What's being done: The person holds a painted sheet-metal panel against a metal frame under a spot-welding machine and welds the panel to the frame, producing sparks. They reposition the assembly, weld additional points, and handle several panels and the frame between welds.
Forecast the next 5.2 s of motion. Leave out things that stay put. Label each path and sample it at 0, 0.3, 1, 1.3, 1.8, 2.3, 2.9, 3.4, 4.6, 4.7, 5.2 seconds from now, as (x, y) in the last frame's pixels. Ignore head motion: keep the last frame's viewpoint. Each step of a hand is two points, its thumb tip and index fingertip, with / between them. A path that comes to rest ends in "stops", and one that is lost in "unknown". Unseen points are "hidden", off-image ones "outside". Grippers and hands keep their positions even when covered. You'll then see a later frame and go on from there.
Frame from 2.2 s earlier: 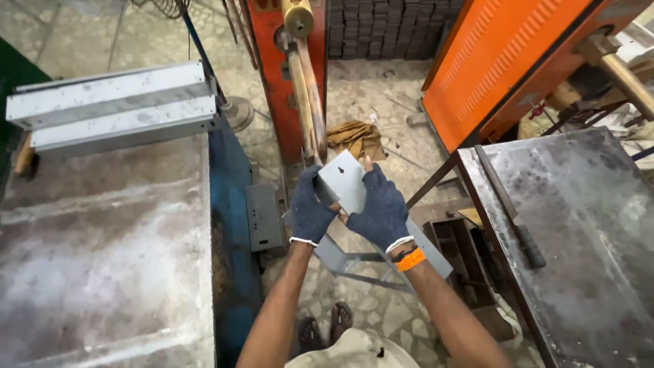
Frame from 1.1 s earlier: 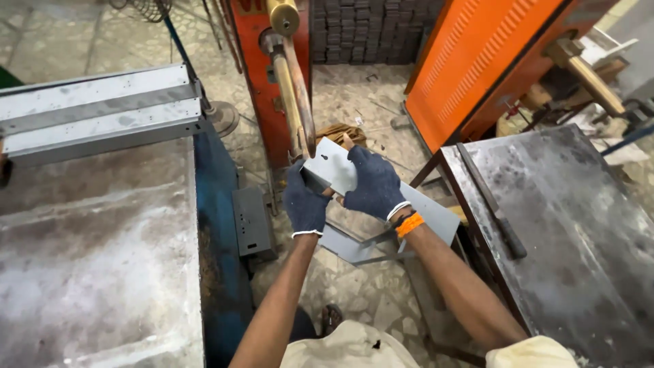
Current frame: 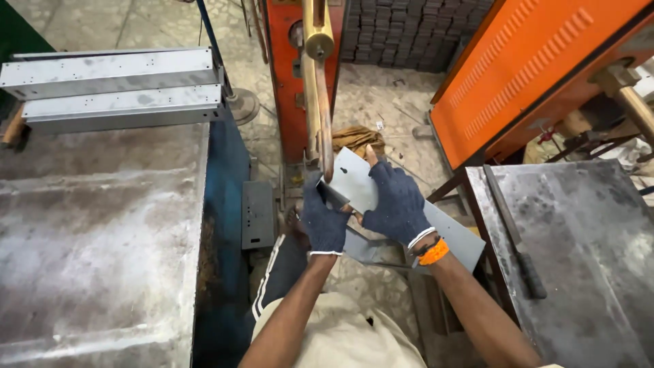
grey sheet-metal frame assembly: (376, 215) (375, 214) (355, 237) (351, 255) (361, 303) (361, 327) (396, 321) (444, 306) (323, 301) (319, 300) (314, 299)
small flat metal strip: hidden hidden hidden hidden hidden hidden (299, 246) hidden hidden hidden (288, 228)
left hand: (351, 203)/(322, 176) (348, 197)/(322, 173) (341, 209)/(323, 175) (334, 224)/(314, 188) (306, 264)/(315, 247) (311, 285)/(313, 271) (298, 262)/(298, 267) (330, 240)/(333, 242) (380, 297)/(393, 278) (388, 311)/(401, 285) (275, 257)/(272, 240)
right hand: (357, 213)/(369, 144) (353, 213)/(370, 148) (340, 229)/(379, 171) (333, 238)/(374, 183) (340, 305)/(374, 238) (337, 325)/(373, 267) (395, 344)/(444, 272) (528, 367)/(626, 283) (372, 312)/(368, 305) (366, 316)/(368, 305) (377, 312)/(385, 305)

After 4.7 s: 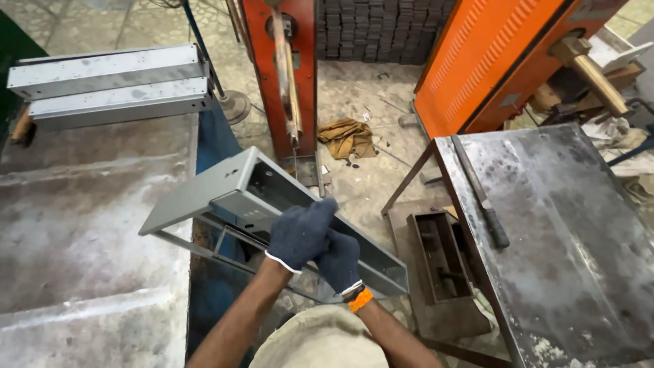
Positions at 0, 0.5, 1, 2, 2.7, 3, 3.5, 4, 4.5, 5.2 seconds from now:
grey sheet-metal frame assembly: (266, 225) (267, 231) (268, 255) (258, 205) (256, 167) (257, 163) (252, 163) (256, 158) (259, 166) (259, 167)
small flat metal strip: hidden (211, 131) (261, 184) (247, 139) (255, 102) (253, 105) (261, 147) (324, 132) (307, 108) (302, 105)
left hand: (324, 231)/(332, 206) (199, 148)/(201, 144) (253, 192)/(261, 205) (239, 148)/(250, 162) (247, 107)/(257, 122) (246, 111)/(258, 119) (247, 146)/(253, 146) (261, 123)/(252, 104) (271, 124)/(260, 107) (272, 125)/(262, 107)
right hand: (310, 241)/(313, 233) (320, 238)/(331, 237) (331, 247)/(334, 231) (288, 202)/(316, 151) (282, 154)/(302, 108) (281, 157)/(297, 104) (279, 147)/(292, 142) (323, 134)/(323, 135) (315, 116)/(312, 107) (300, 105)/(295, 105)

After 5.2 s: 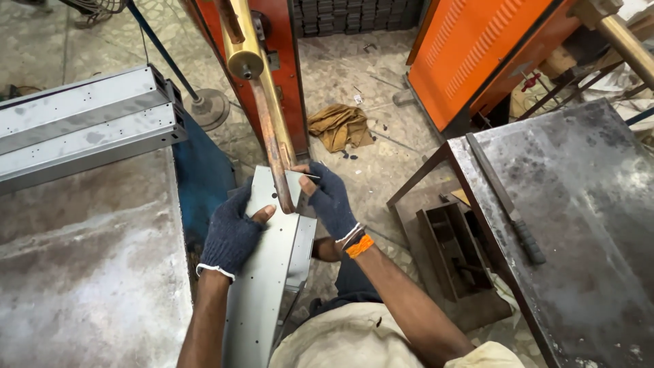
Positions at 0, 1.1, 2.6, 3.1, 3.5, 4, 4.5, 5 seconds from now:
grey sheet-metal frame assembly: (266, 266) (264, 270) (261, 273) (261, 271) (263, 271) (263, 273) (261, 275) (257, 276)
small flat metal strip: (305, 174) (306, 179) (305, 188) (306, 189) (307, 188) (307, 190) (306, 191) (301, 189)
left hand: (273, 209)/(254, 182) (273, 209)/(255, 186) (264, 212)/(257, 201) (265, 209)/(255, 199) (267, 211)/(258, 202) (268, 212)/(256, 203) stops
right hand: (303, 177)/(296, 173) (285, 210)/(299, 172) (303, 195)/(295, 185) (302, 195)/(297, 188) (304, 191)/(299, 185) (302, 194)/(297, 187) (303, 194)/(300, 188) (276, 221)/(299, 187)

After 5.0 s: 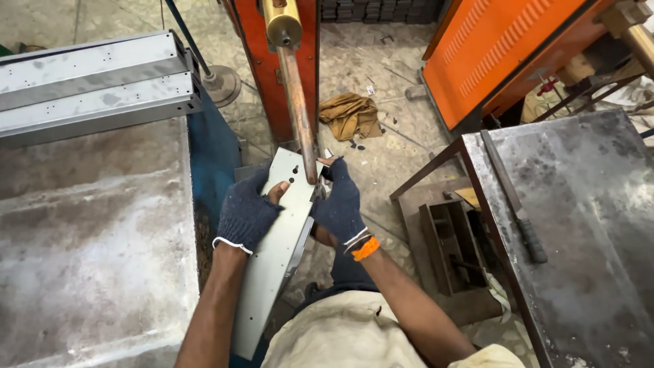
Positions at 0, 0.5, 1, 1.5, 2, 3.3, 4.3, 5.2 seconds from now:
grey sheet-metal frame assembly: (274, 243) (272, 244) (274, 246) (277, 225) (282, 232) (246, 224) (275, 278) (387, 354)
small flat metal strip: (323, 164) (322, 165) hidden hidden hidden (323, 185) (338, 189) (432, 272)
left hand: (288, 183)/(275, 169) (287, 184)/(277, 175) (286, 185)/(277, 171) (285, 155)/(277, 150) (291, 164)/(284, 159) (281, 163)/(266, 166) (273, 197)/(272, 204) (447, 285)/(427, 287)
right hand: (296, 192)/(321, 162) (302, 191)/(321, 161) (312, 183)/(323, 161) (314, 174)/(323, 144) (317, 189)/(329, 155) (326, 207)/(322, 180) (345, 216)/(347, 206) (492, 322)/(490, 298)

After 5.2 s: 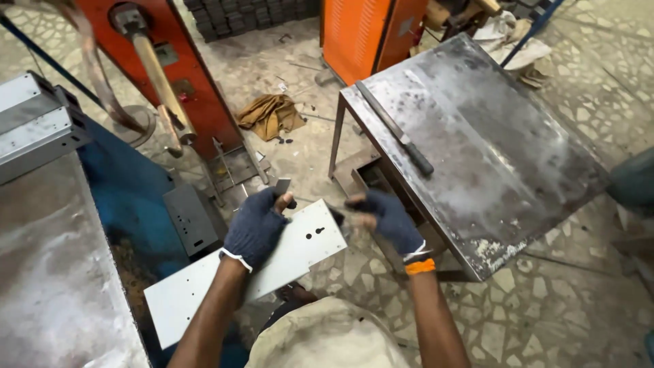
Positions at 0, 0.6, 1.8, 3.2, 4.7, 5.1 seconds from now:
grey sheet-metal frame assembly: (255, 268) (333, 207) (472, 88) (551, 47) (458, 66) (458, 66)
long flat file with black handle: (394, 129) (394, 129) (394, 129) (394, 129) (229, 107) (208, 112)
small flat metal strip: (282, 189) (312, 123) (394, 107) (438, 83) hidden hidden
left hand: (291, 194)/(288, 206) (323, 132)/(320, 147) (397, 106)/(392, 119) (450, 76)/(446, 95) (99, 150)/(131, 160) (136, 128)/(148, 143)
right hand: (352, 221)/(349, 203) (373, 229)/(399, 214) (451, 73)/(481, 88) (530, 37)/(551, 22) (283, 131)/(277, 116) (265, 114)/(257, 96)

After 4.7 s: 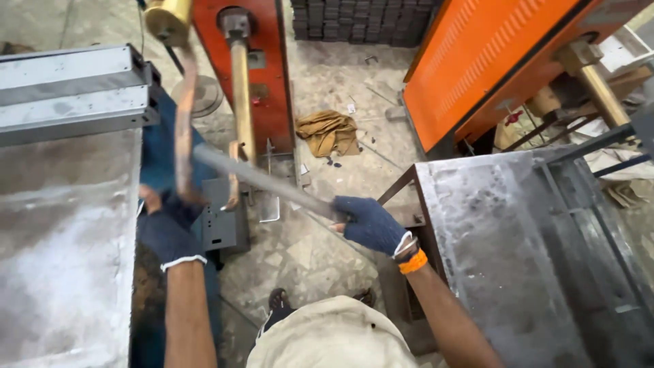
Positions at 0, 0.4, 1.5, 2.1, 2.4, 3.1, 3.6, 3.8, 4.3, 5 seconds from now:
long flat file with black handle: (286, 190) (259, 206) (182, 205) (217, 202) (185, 208) (187, 223) (197, 201) (232, 202) (214, 205) (196, 193)
left hand: (139, 190)/(168, 203) (182, 188)/(189, 203) (88, 180)/(106, 192) (127, 180)/(141, 203) (91, 188)/(113, 206) (93, 192)/(106, 205) (97, 157)/(116, 175) (129, 167)/(138, 177) (88, 172)/(112, 188) (75, 169)/(102, 194)
right hand: (333, 230)/(334, 206) (322, 219)/(320, 195) (231, 215)/(234, 201) (276, 210)/(276, 195) (242, 218)/(236, 199) (255, 234)/(249, 219) (240, 220)/(248, 212) (288, 219)/(289, 198) (266, 216)/(268, 206) (247, 192)/(240, 167)

